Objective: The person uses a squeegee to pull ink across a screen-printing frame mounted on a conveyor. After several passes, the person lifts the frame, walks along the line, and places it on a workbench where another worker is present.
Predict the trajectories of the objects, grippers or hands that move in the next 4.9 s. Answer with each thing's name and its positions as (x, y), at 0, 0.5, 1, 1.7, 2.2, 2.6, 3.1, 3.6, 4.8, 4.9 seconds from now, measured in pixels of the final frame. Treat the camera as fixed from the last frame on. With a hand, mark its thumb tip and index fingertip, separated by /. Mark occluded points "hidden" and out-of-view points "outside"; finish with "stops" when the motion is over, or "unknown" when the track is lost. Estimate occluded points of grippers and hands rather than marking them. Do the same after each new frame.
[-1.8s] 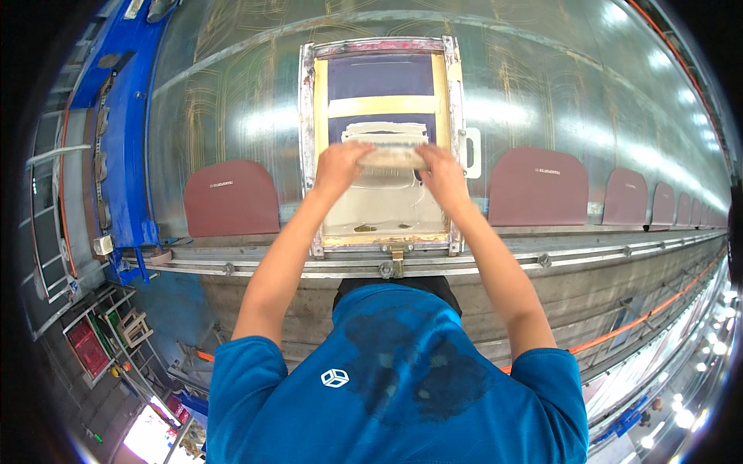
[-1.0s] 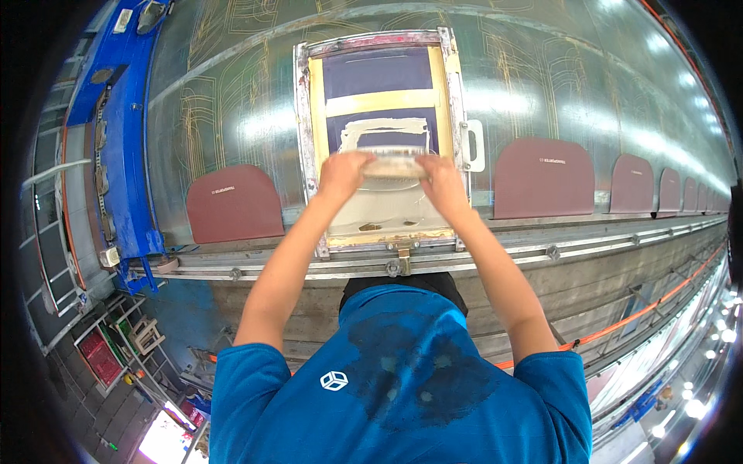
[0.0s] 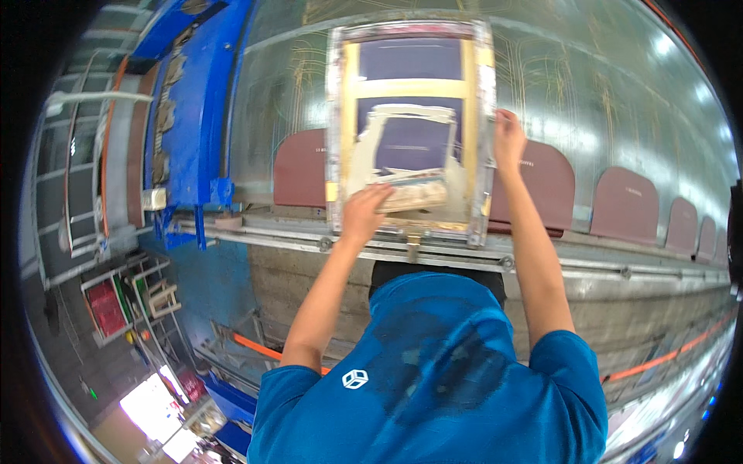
screen-printing frame with purple mesh: (411, 130) (294, 145) (298, 157) (298, 157) (298, 157) (298, 157) (285, 145) (276, 167) (133, 402) (131, 418)
wooden squeegee: (412, 193) (312, 227) (313, 184) (246, 186) (271, 204) (312, 203) (272, 147) (181, 278) outside outside
left hand: (378, 213)/(389, 189) (282, 255)/(289, 227) (275, 206)/(283, 180) (219, 207)/(227, 185) (246, 221)/(255, 200) (275, 213)/(286, 192) (226, 185)/(230, 160) (176, 292)/(185, 287) outside outside
right hand: (496, 115)/(496, 112) (381, 102)/(380, 101) (363, 122)/(373, 111) (276, 191)/(266, 173) (306, 213)/(295, 191) (343, 200)/(337, 185) (351, 104)/(364, 90) (308, 172)/(306, 157) (101, 432)/(100, 429) (93, 427)/(93, 426)

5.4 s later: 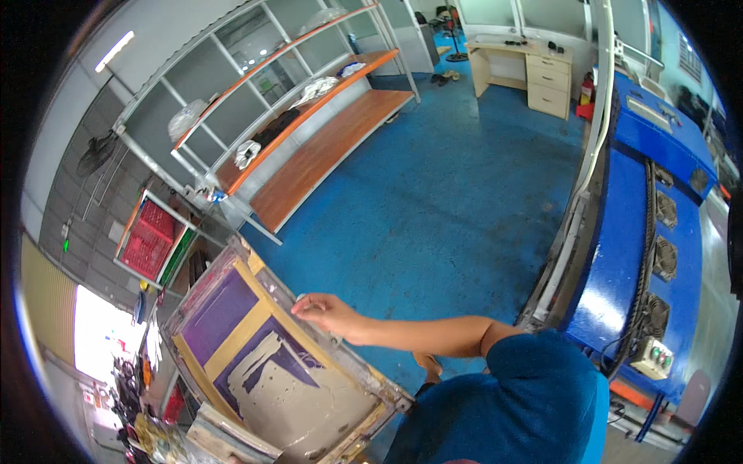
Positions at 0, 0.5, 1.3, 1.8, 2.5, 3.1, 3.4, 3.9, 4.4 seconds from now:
screen-printing frame with purple mesh: (269, 360) (378, 174) (502, 77) (550, 57) (595, 51) (643, 66) (668, 76) (702, 101) hidden
wooden squeegee: (232, 438) (310, 179) (472, 50) (519, 26) (563, 26) (626, 41) (651, 51) (690, 78) hidden
left hand: (234, 458)/(243, 453) (299, 180)/(299, 190) (477, 48)/(476, 52) (509, 28)/(509, 31) (559, 22)/(558, 27) (621, 35)/(623, 40) (646, 45)/(648, 51) (685, 70)/(688, 77) unknown
right hand: (299, 312)/(296, 312) (414, 132)/(412, 133) (520, 50)/(519, 52) (556, 38)/(556, 39) (602, 36)/(603, 37) (642, 53)/(642, 54) (666, 63)/(667, 65) unknown

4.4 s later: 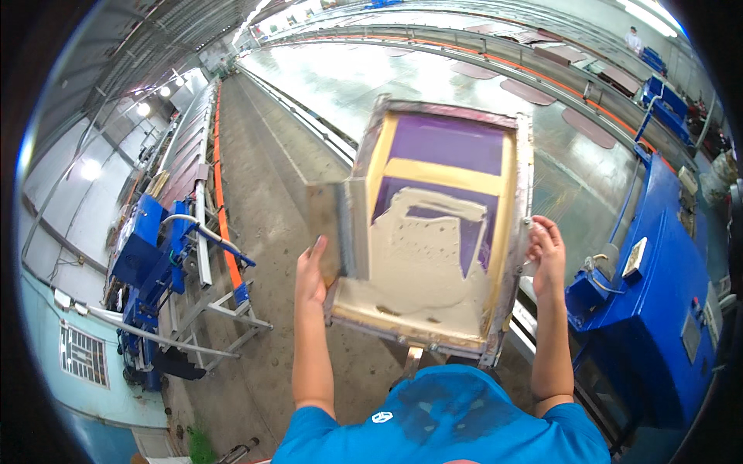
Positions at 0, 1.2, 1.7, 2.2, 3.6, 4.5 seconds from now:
screen-printing frame with purple mesh: (434, 220) (512, 164) (514, 171) (516, 163) stops
wooden squeegee: (338, 229) (476, 154) (498, 156) (525, 156) (516, 169) (501, 179)
left hand: (321, 240)/(326, 237) (467, 146)/(466, 154) (482, 154)/(488, 150) (510, 148)/(519, 150) (500, 160)/(511, 159) (482, 170)/(497, 170)
right hand: (535, 227)/(533, 219) (557, 189)/(563, 188) (558, 187)/(565, 187) (536, 169)/(539, 163) (525, 186)/(529, 174) (511, 198)/(517, 184)

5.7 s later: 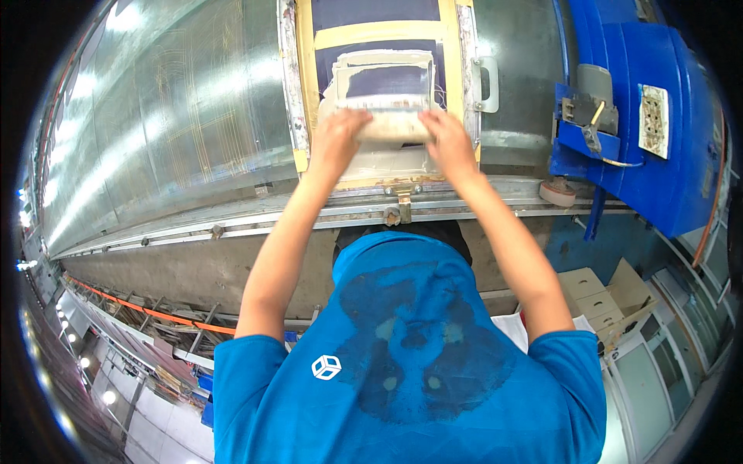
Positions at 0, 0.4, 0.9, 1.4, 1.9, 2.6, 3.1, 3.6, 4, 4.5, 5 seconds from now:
screen-printing frame with purple mesh: (382, 79) (382, 79) (382, 79) (378, 81) (378, 71) (332, 80) (322, 75) (318, 77) (322, 76) (321, 69) (314, 90)
wooden squeegee: (390, 123) (392, 88) (393, 129) (391, 160) (371, 150) (303, 169) (292, 174) (290, 182) (293, 182) (290, 174) (283, 180)
left hand: (352, 135)/(369, 115) (352, 102)/(367, 80) (352, 138)/(369, 122) (351, 173)/(367, 153) (326, 179)/(345, 149) (288, 176)/(289, 158) (291, 177)/(285, 160) (290, 179)/(283, 162) (291, 181)/(284, 162) (293, 174)/(286, 156) (275, 186)/(271, 169)
right hand: (431, 139)/(420, 115) (432, 102)/(424, 82) (432, 146)/(423, 122) (482, 63)/(488, 53) (463, 57)/(462, 49) (420, 84)/(426, 62) (421, 84)/(425, 62) (416, 89)/(425, 63) (413, 92)/(425, 63) (416, 85)/(431, 61) (409, 90)/(417, 68)

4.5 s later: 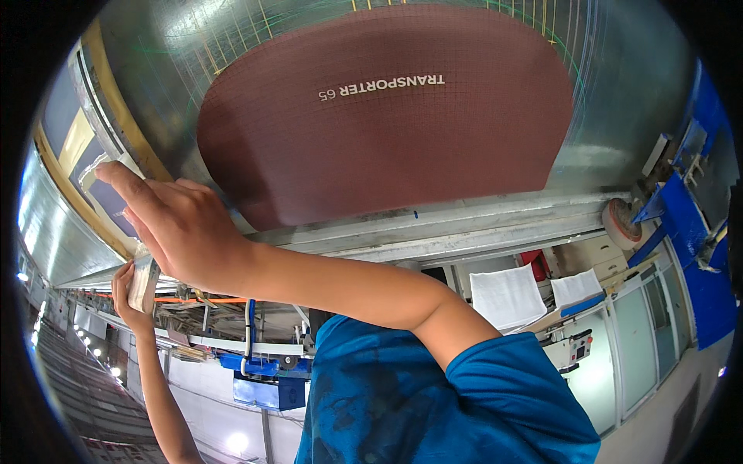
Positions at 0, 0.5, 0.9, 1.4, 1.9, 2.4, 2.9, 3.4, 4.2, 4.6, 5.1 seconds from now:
screen-printing frame with purple mesh: (93, 168) (103, 197) (106, 234) (124, 176) (93, 295) (101, 289) (80, 304) (135, 367) (149, 314) (140, 318) (134, 320)
wooden squeegee: (143, 284) (145, 281) (164, 291) (113, 280) (111, 321) (153, 378) (102, 332) (157, 375) (152, 352) (152, 357) (143, 360)
left hand: (146, 280)/(131, 266) (141, 293)/(130, 281) (162, 310)/(148, 300) (135, 291)/(124, 283) (142, 327)/(116, 327) (167, 365)/(152, 378) (104, 348)/(101, 324) (160, 389)/(159, 373) (151, 364)/(152, 346) (151, 371)/(152, 353) (140, 370)/(141, 354)
right hand: (131, 217)/(112, 160) (125, 242)/(104, 201) (119, 213)/(106, 174) (107, 231)/(99, 177) (106, 405)/(82, 367) (118, 425)/(93, 394) (78, 378)/(65, 352) (128, 385)/(128, 380) (120, 345)/(123, 337) (62, 234)/(57, 215) (103, 153)/(103, 124)

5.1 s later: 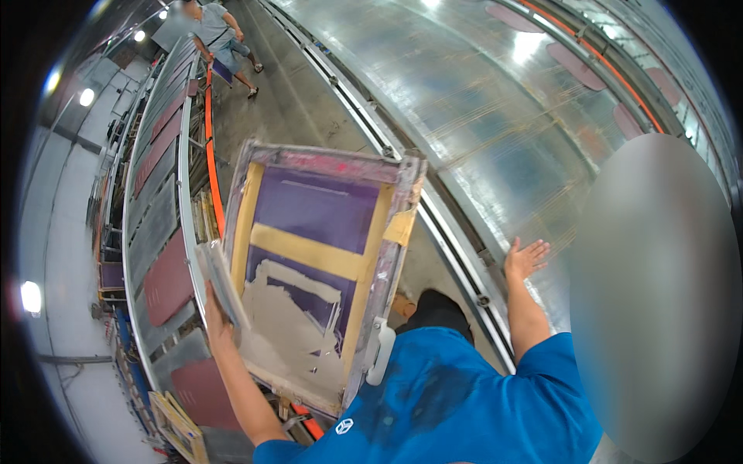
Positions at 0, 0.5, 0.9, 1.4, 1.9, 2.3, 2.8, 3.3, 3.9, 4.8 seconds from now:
screen-printing frame with purple mesh: (311, 278) (349, 204) (389, 175) (367, 117) (326, 130) (300, 137) (247, 122) (228, 138) (213, 105) (193, 107)
wooden squeegee: (222, 285) (267, 174) (331, 131) (317, 91) (273, 126) (256, 163) (209, 161) (193, 177) (184, 149) hidden
left hand: (206, 281)/(223, 277) (252, 168)/(267, 175) (309, 114)/(320, 132) (304, 82)/(307, 102) (259, 123)/(271, 136) (237, 164)/(249, 176) (192, 160)/(204, 174) (182, 188)/(192, 186) (170, 157)/(182, 162) unknown
right hand: (517, 240)/(542, 242) (561, 317)/(575, 317) (520, 205)/(529, 199) (485, 145)/(499, 139) (491, 127)/(493, 128) (365, 129)/(354, 140) (300, 74)/(292, 88) (273, 76)/(268, 87) (267, 53)/(263, 66) (217, 81)/(215, 92)

